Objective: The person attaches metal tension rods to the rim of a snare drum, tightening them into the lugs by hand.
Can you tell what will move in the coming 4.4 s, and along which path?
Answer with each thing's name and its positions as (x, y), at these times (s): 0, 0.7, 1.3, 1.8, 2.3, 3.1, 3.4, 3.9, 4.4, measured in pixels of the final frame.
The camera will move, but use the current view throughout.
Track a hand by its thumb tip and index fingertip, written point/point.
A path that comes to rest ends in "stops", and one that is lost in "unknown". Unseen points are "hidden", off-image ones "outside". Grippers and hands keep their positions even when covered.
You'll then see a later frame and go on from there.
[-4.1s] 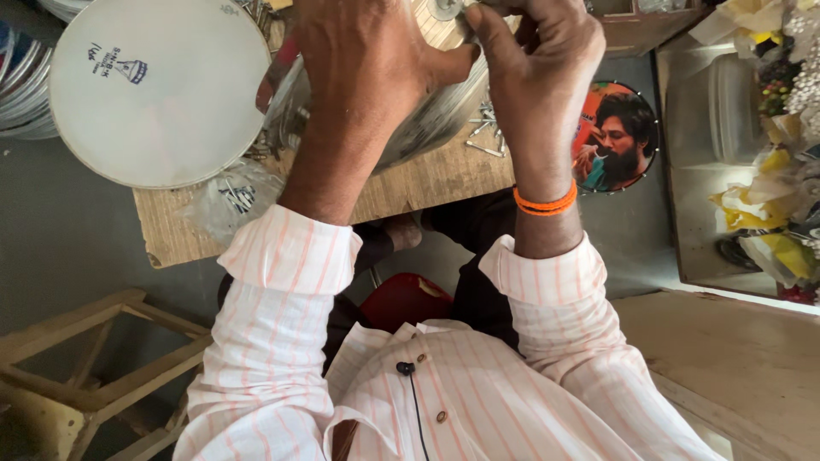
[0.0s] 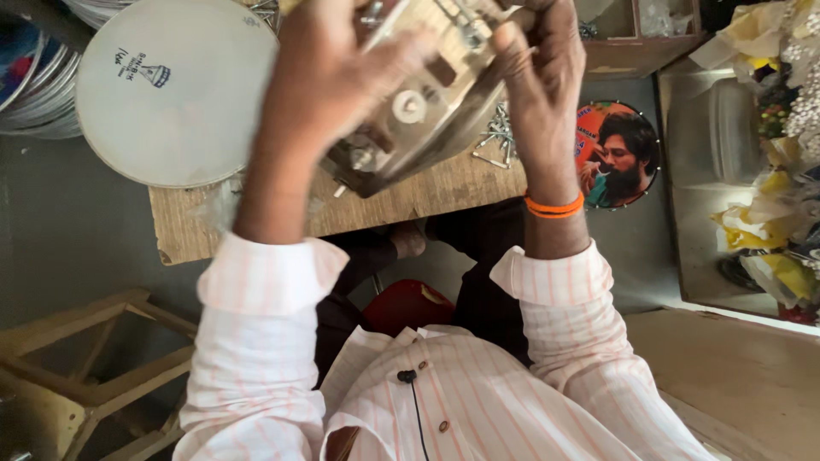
snare drum with red rim: (410, 83) (445, 62) (478, 45) (394, 98) (355, 109) (350, 95) (352, 103) (347, 131) (342, 136)
long dark metal tool: hidden (295, 57) (284, 77) hidden hidden hidden hidden hidden hidden
left hand: (400, 15)/(401, 13) (323, 72)/(302, 57) (358, 78)/(359, 86) (340, 199)/(334, 182) (382, 227)/(389, 234) (382, 203)/(391, 190) (383, 206)/(386, 199) (376, 202)/(386, 196) (377, 200)/(381, 175)
right hand: (494, 32)/(502, 8) outside outside outside unknown

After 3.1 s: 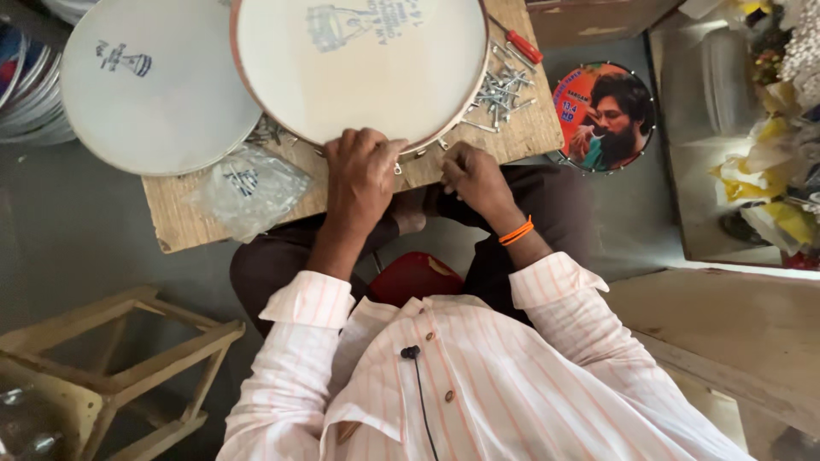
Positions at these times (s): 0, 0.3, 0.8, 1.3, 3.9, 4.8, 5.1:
snare drum with red rim: (361, 45) (364, 50) (360, 79) (354, 89) (340, 107) (353, 128) (351, 130)
left hand: (397, 156)/(405, 141) (398, 157)/(401, 147) (391, 153)/(401, 146) (391, 158)/(394, 127) (312, 144)/(286, 146) (333, 156)/(334, 140) (343, 160)/(335, 143)
right hand: (441, 163)/(443, 166) (449, 151)/(451, 143) (441, 138)/(446, 147) (424, 144)/(428, 160) (444, 73)/(440, 79) (443, 99)/(425, 94) (450, 100)/(435, 93)

